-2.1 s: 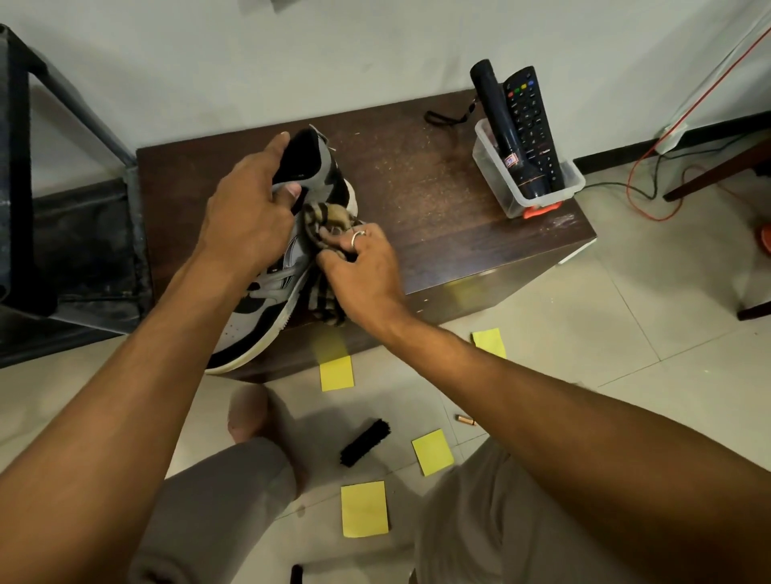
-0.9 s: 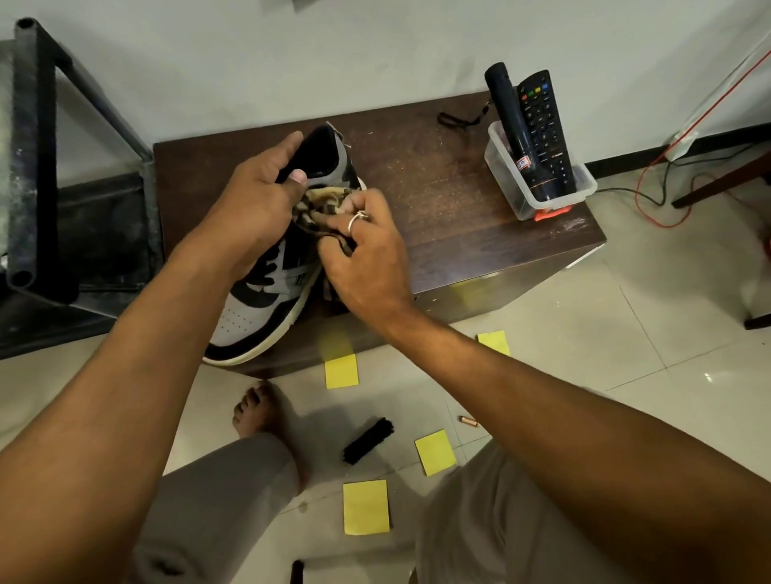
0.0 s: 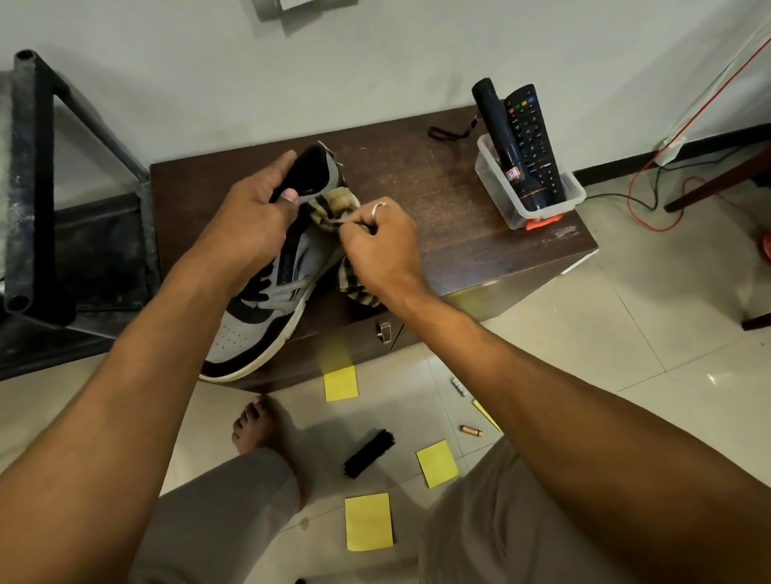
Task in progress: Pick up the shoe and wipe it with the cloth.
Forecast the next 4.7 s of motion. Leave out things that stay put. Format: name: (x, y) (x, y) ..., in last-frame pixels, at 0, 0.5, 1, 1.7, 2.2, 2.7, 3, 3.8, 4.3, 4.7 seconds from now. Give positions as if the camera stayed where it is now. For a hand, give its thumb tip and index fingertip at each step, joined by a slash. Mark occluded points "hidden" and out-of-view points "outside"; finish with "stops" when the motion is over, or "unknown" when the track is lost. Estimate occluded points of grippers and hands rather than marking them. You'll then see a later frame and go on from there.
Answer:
grey sneaker with black heel: (281, 265) (282, 261) (279, 263) (281, 263) (304, 257) (300, 257) (291, 257) stops
beige and black checked cloth: (342, 235) (353, 225) (342, 209) (357, 236) (361, 228) (356, 212) (358, 214) (363, 210) (349, 217) (350, 207)
right hand: (348, 223)/(342, 228) (361, 210)/(353, 203) (356, 198)/(355, 196) (365, 221)/(355, 233) (372, 213)/(359, 213) (358, 201)/(349, 190) (361, 207)/(353, 185) (367, 202)/(354, 195) (347, 215)/(342, 200) (359, 207)/(358, 188)

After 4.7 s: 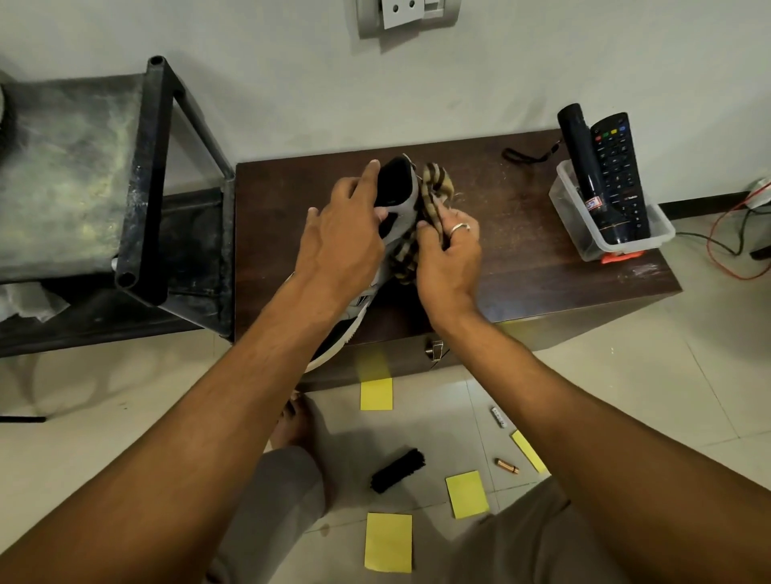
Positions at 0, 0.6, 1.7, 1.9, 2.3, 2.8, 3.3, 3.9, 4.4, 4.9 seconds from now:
grey sneaker with black heel: (359, 260) (354, 253) (339, 231) (334, 232) (333, 231) (331, 232) (332, 234) (335, 234) (339, 238) (335, 245)
beige and black checked cloth: (423, 222) (426, 262) (421, 312) (438, 267) (414, 297) (411, 263) (437, 273) (442, 263) (455, 258) (416, 264)
left hand: (378, 208)/(372, 157) (379, 232)/(373, 157) (389, 272)/(410, 183) (381, 273)/(407, 181) (383, 273)/(406, 182) (367, 258)/(408, 185) (382, 275)/(407, 185) (388, 276)/(406, 184) (448, 212)/(412, 199) (392, 210)/(390, 213)
right hand: (433, 223)/(433, 204) (435, 246)/(422, 256) (424, 291)/(412, 303) (450, 261)/(441, 243) (414, 289)/(404, 292) (407, 295)/(408, 284) (442, 273)/(432, 267) (454, 253)/(448, 235) (462, 244)/(446, 248) (430, 254)/(414, 238)

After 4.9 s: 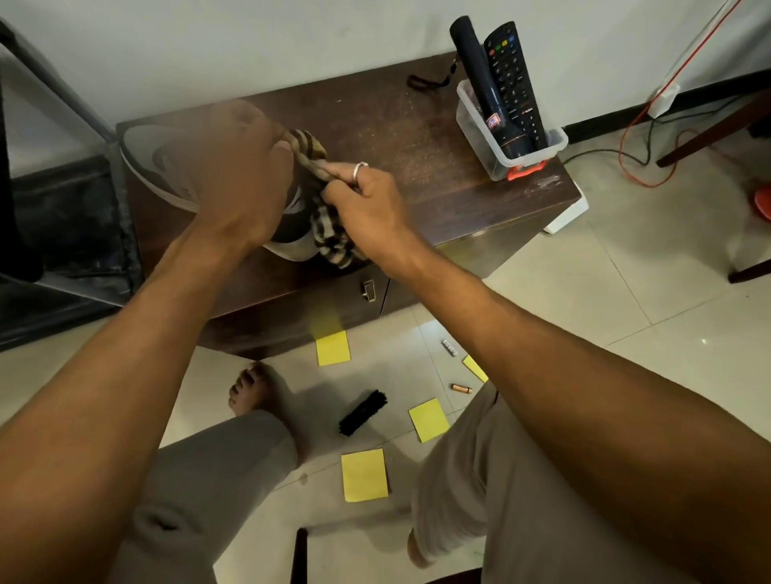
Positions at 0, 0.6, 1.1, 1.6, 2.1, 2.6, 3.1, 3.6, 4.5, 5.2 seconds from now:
beige and black checked cloth: (322, 202) (331, 220) (318, 230) (315, 265) (304, 231) (288, 222) (280, 215) (274, 216) (286, 227) (295, 249)
left hand: (280, 146)/(285, 152) (271, 158)/(279, 141) (255, 174)/(269, 122) (258, 170)/(271, 113) (258, 172)/(280, 105) (250, 160)/(223, 102) (246, 167)/(215, 138) (238, 138)/(227, 138) (234, 138)/(225, 139) (233, 135)/(219, 135)
right hand: (333, 190)/(316, 176) (332, 201)/(332, 226) (320, 207)/(304, 212) (311, 234)/(321, 254) (314, 209)/(298, 223) (297, 202)/(280, 204) (293, 197)/(270, 196) (289, 190)/(265, 175) (281, 202)/(276, 221) (296, 223)/(289, 240)

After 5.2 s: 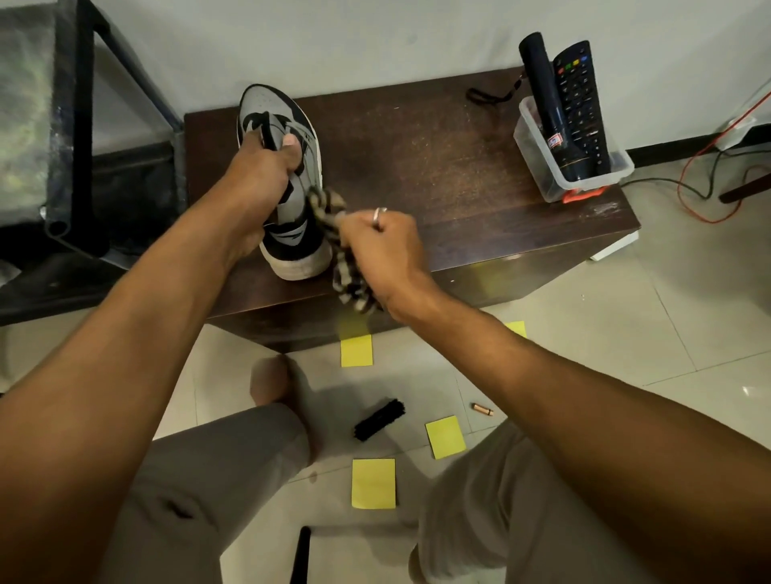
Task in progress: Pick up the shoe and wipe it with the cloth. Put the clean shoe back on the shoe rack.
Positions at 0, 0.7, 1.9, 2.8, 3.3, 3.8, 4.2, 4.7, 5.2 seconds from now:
grey sneaker with black heel: (283, 183) (288, 181) (296, 176) (301, 188) (250, 245) outside outside (23, 98) (9, 104)
beige and black checked cloth: (342, 250) (318, 243) (364, 258) (400, 273) (404, 403) (41, 430) (39, 299) (96, 312) (111, 341)
left hand: (296, 132)/(281, 131) (293, 133)/(282, 128) (286, 114)/(281, 126) (297, 233)/(274, 221) (186, 403)/(170, 369) outside outside outside outside
right hand: (345, 225)/(337, 241) (322, 232)/(317, 209) (362, 230)/(344, 232) (420, 253)/(398, 239) (364, 416)/(383, 344) outside/(5, 375) (38, 312)/(54, 253) (70, 294)/(97, 255) (53, 324)/(103, 297)

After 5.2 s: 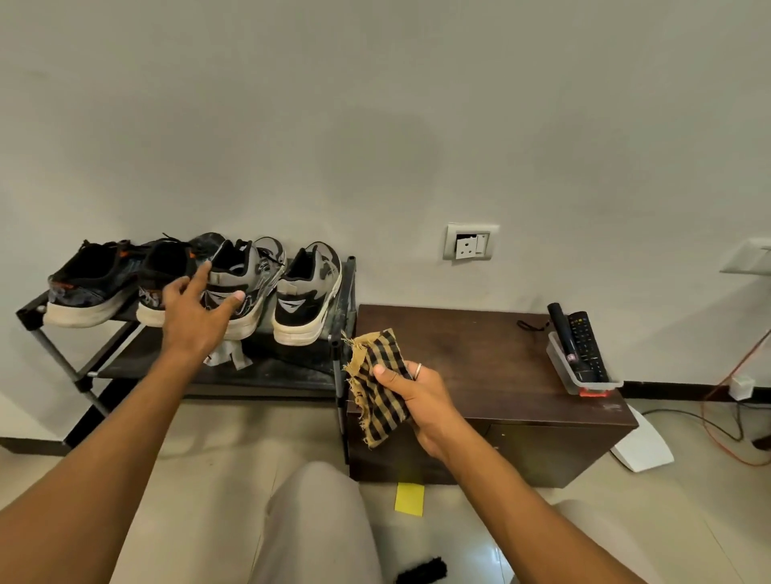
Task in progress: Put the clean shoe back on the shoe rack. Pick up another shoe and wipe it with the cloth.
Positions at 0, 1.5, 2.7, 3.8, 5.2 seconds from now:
beige and black checked cloth: (377, 385) (500, 381) (480, 380) (477, 408) (477, 386)
grey sneaker with white-lined heel: (245, 284) (411, 340) (453, 389) stops
left hand: (240, 294)/(209, 266) (400, 345)/(388, 339) (460, 364)/(472, 352) (454, 363)/(466, 351) (454, 362)/(465, 351)
right hand: (373, 371)/(373, 370) (495, 383)/(499, 365) (481, 384)/(478, 369) (481, 406)/(472, 390) (480, 381)/(467, 375)

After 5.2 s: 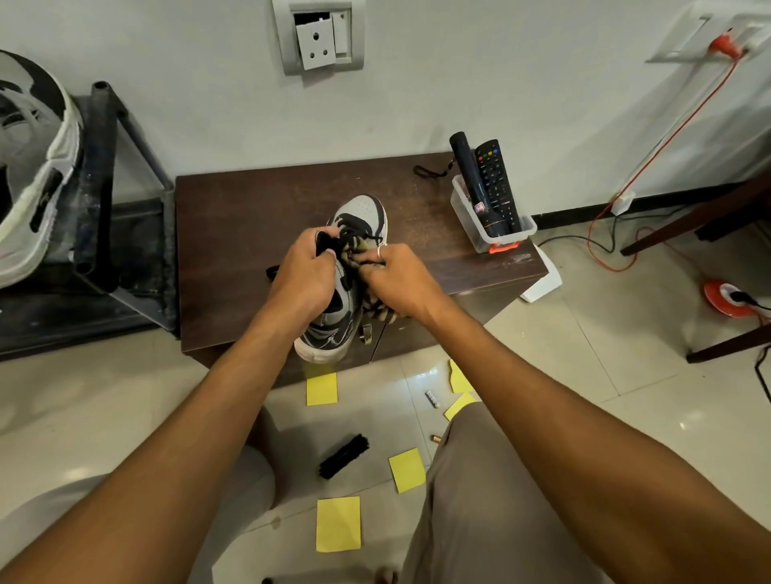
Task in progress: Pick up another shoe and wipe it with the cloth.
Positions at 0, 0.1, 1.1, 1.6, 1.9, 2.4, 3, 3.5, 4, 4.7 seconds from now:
beige and black checked cloth: (364, 275) (364, 290) (366, 304) (361, 258) (363, 265) (354, 287) (366, 274) (355, 295) (357, 253) (348, 293)
right hand: (366, 268)/(349, 261) (360, 283)/(339, 275) (366, 296)/(344, 282) (377, 270)/(373, 262) (370, 270)/(352, 273) (364, 299)/(350, 279) (364, 277)/(347, 286) (359, 301)/(345, 288) (368, 266)/(367, 275) (352, 297)/(355, 314)

